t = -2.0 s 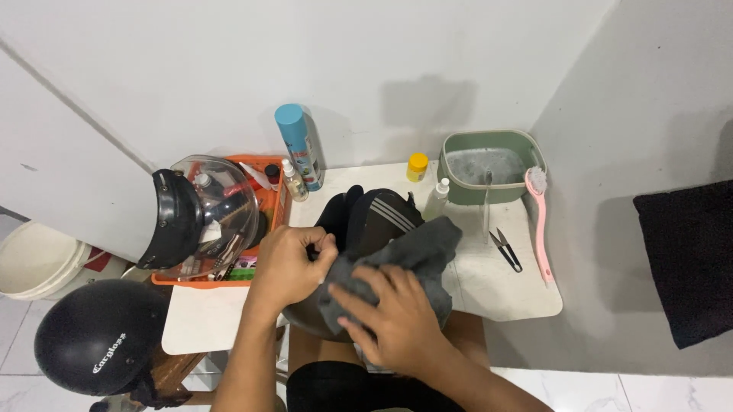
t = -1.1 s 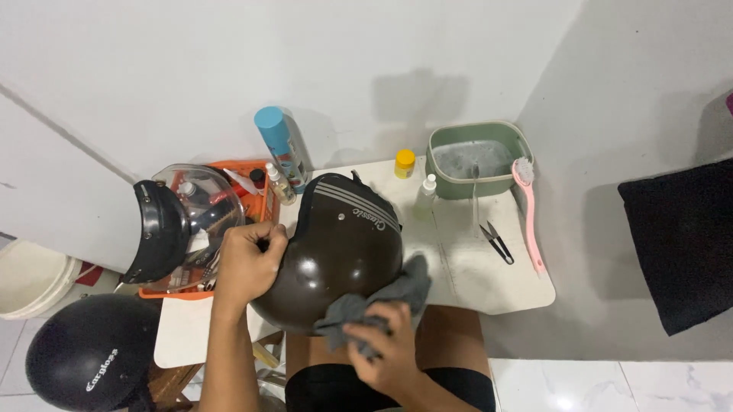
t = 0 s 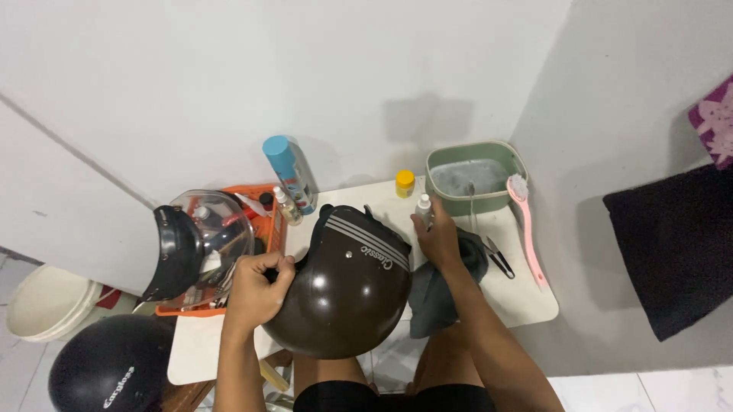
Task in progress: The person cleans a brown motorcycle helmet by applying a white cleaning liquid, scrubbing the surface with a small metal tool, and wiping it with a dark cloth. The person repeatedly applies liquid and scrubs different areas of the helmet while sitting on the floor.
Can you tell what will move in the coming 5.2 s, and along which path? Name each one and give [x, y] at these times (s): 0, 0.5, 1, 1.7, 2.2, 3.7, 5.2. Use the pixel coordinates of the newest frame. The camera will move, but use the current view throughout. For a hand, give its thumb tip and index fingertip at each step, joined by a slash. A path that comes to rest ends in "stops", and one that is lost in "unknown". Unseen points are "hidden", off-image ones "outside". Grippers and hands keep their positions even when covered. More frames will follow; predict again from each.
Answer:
small clear spray bottle with white cap: [423, 214] [424, 280] [406, 276] [422, 261] [430, 211] [412, 211] [412, 211]
small gray toothbrush: [472, 213] [472, 213] [472, 213] [472, 213] [472, 213] [463, 168] [373, 304]
left hand: [289, 256]/[286, 290] [322, 260]/[317, 274] [318, 255]/[310, 272] [294, 254]/[295, 285] [293, 265]/[292, 278] [291, 259]/[287, 292] [290, 265]/[289, 279]
right hand: [414, 215]/[430, 196] [418, 293]/[416, 253] [398, 282]/[394, 249] [413, 264]/[422, 236] [420, 214]/[432, 193] [474, 175]/[475, 175] [395, 316]/[388, 305]

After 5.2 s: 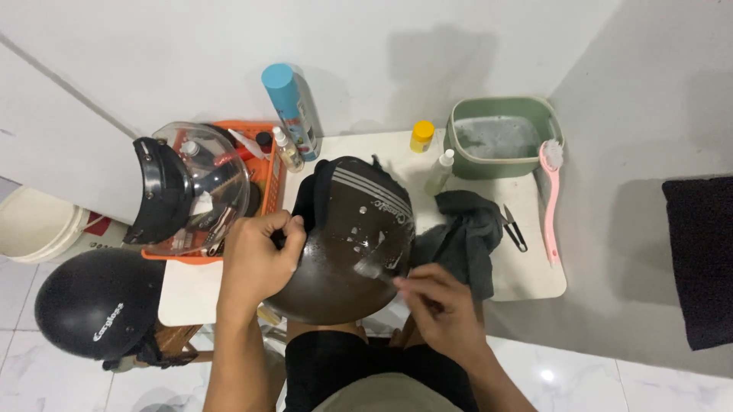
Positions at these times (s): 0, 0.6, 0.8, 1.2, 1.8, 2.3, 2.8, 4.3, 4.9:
small gray toothbrush: [387, 277] [369, 275] [397, 226] [353, 260] [353, 244] [369, 255] [416, 225] [411, 270] [401, 293]
left hand: [296, 225]/[294, 240] [296, 219]/[292, 254] [297, 221]/[291, 255] [299, 221]/[294, 253] [301, 223]/[294, 258] [300, 225]/[292, 260] [297, 224]/[291, 260] [289, 228]/[287, 244] [292, 229]/[290, 244]
right hand: [408, 288]/[402, 276] [399, 271]/[394, 272] [406, 245]/[401, 243] [391, 247]/[384, 246] [393, 234]/[377, 232] [401, 250]/[387, 248] [429, 239]/[419, 241] [421, 290]/[417, 283] [408, 299]/[404, 291]

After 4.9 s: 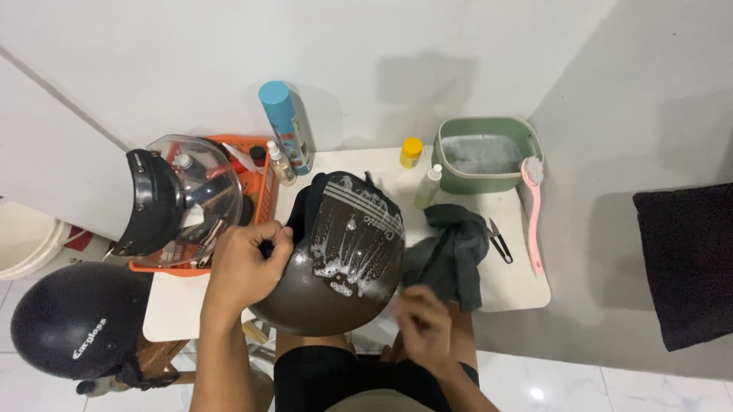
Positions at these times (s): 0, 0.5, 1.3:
small gray toothbrush: [389, 299] [417, 229] [420, 226]
left hand: [286, 235]/[283, 249] [290, 232]/[282, 270] [294, 242]/[290, 256]
right hand: [396, 305]/[392, 298] [414, 257]/[412, 255] [417, 257]/[412, 242]

